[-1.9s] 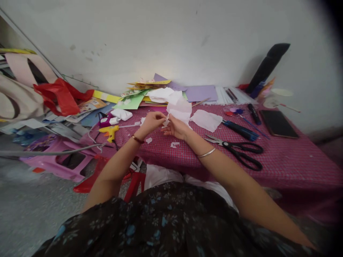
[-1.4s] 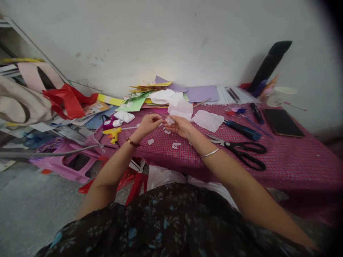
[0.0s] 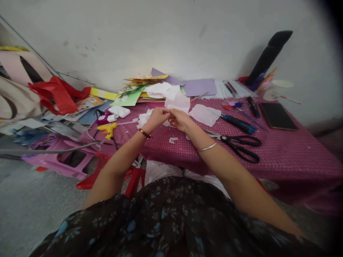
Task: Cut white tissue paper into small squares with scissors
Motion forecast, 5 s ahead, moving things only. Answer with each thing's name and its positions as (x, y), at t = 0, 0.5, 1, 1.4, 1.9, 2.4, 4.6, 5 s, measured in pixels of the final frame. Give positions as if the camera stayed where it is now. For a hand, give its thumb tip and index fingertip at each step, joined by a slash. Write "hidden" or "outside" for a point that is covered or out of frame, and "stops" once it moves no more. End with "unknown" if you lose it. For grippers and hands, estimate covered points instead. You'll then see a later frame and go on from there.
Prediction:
small notched tissue scrap: (173, 140) (168, 129) hidden hidden hidden hidden hidden hidden
left hand: (170, 113)/(171, 115) (170, 130)/(171, 133) (161, 126)/(166, 118) (148, 133)/(148, 133) (169, 128)/(169, 130) (179, 120)/(182, 119) (198, 104)/(200, 95) (188, 92)/(190, 99)
right hand: (168, 108)/(168, 112) (173, 111)/(173, 110) (169, 113)/(169, 111) (172, 112)/(171, 112) (171, 110)/(171, 111) (176, 106)/(178, 110) unknown

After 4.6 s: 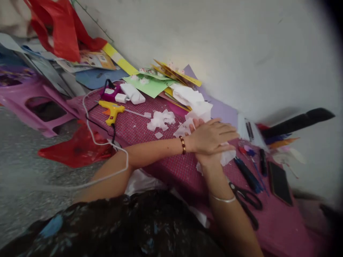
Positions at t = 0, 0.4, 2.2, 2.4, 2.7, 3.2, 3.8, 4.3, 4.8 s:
white tissue strip: (199, 168) (199, 168) (199, 168) (199, 168) (199, 168) (199, 168) (199, 168) (199, 168) (204, 160)
left hand: (235, 146)/(240, 135) (232, 127)/(227, 134) (224, 176)/(228, 161) (231, 186)/(242, 171) (206, 157)/(213, 155) (208, 163)/(208, 168) (209, 171)/(216, 172) (192, 160)/(192, 153) (188, 158)/(192, 161)

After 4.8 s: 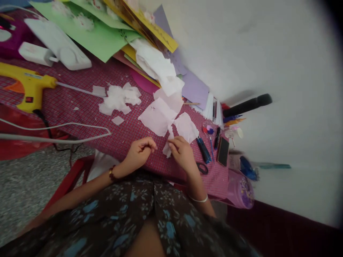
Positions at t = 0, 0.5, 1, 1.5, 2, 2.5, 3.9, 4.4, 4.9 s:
white tissue strip: (169, 144) (188, 129) (180, 126) (175, 127) (172, 119) (180, 128) (175, 127) (177, 131) (176, 126)
left hand: (150, 149)/(154, 152) (187, 118)/(179, 130) (180, 125)/(172, 130) (178, 127)/(175, 125) (179, 121)/(171, 119) (181, 122)/(173, 125) (179, 126)/(176, 125) (178, 131)/(182, 114) (179, 129)/(175, 127)
right hand: (170, 144)/(165, 142) (199, 128)/(191, 132) (192, 127)/(181, 128) (184, 127)/(183, 131) (212, 124)/(208, 124) (184, 128)/(184, 123) (179, 130)/(179, 122) (180, 129)/(180, 127) (191, 135)/(189, 131)

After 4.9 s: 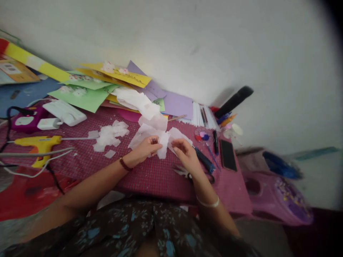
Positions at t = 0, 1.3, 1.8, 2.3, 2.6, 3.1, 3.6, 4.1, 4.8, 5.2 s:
black-handled scissors: (190, 176) hidden (132, 171) (121, 165) (125, 159) (121, 152) (128, 165) (118, 162) (125, 155) (119, 166)
white tissue strip: (163, 144) (108, 152) (107, 164) (110, 161) (107, 157) (101, 151) (100, 154) (104, 156) (104, 151) (100, 153)
left hand: (164, 146)/(161, 146) (106, 153)/(109, 135) (106, 165)/(113, 144) (107, 162)/(117, 143) (103, 157)/(110, 141) (101, 157)/(101, 160) (101, 155)/(101, 159) (105, 158)/(106, 160) (104, 158)/(105, 158) (100, 158)/(101, 157)

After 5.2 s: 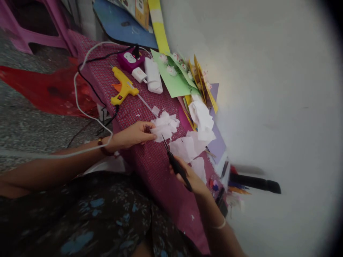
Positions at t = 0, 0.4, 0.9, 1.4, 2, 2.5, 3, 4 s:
black-handled scissors: (174, 163) (171, 158) (174, 169) (179, 187) (191, 192) stops
left hand: (158, 139)/(156, 137) (156, 138)/(156, 138) (157, 138)/(155, 138) (159, 134)/(155, 135) (164, 119)/(160, 116) (170, 127)/(167, 126) (175, 117)/(170, 115) (168, 110)/(164, 108)
right hand: (175, 177)/(169, 156) (172, 170)/(166, 154) (170, 181)/(172, 160) (181, 198)/(182, 184) (177, 168)/(173, 163) (173, 168)/(168, 164) stops

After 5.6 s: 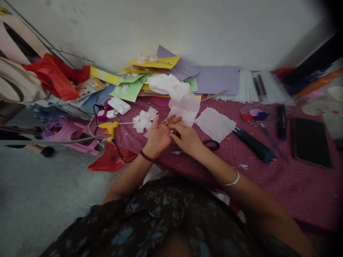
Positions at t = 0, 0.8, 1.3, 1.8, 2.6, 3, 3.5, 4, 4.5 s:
black-handled scissors: (196, 148) (196, 148) (196, 148) (196, 148) (196, 148) (195, 152) (229, 164) (238, 169) (241, 170)
rectangular white tissue sheet: (183, 116) (183, 116) (183, 116) (183, 116) (179, 122) (177, 119) (180, 145) stops
left hand: (159, 114)/(175, 116) (184, 135)/(189, 129) (115, 172)/(116, 167) unknown
right hand: (171, 133)/(168, 131) (181, 128)/(183, 128) (172, 142)/(170, 142) (174, 140)/(172, 140) (180, 141)/(173, 141) (189, 157)/(183, 151) (223, 166)/(217, 159) (246, 183)/(244, 168) (250, 181)/(245, 167)

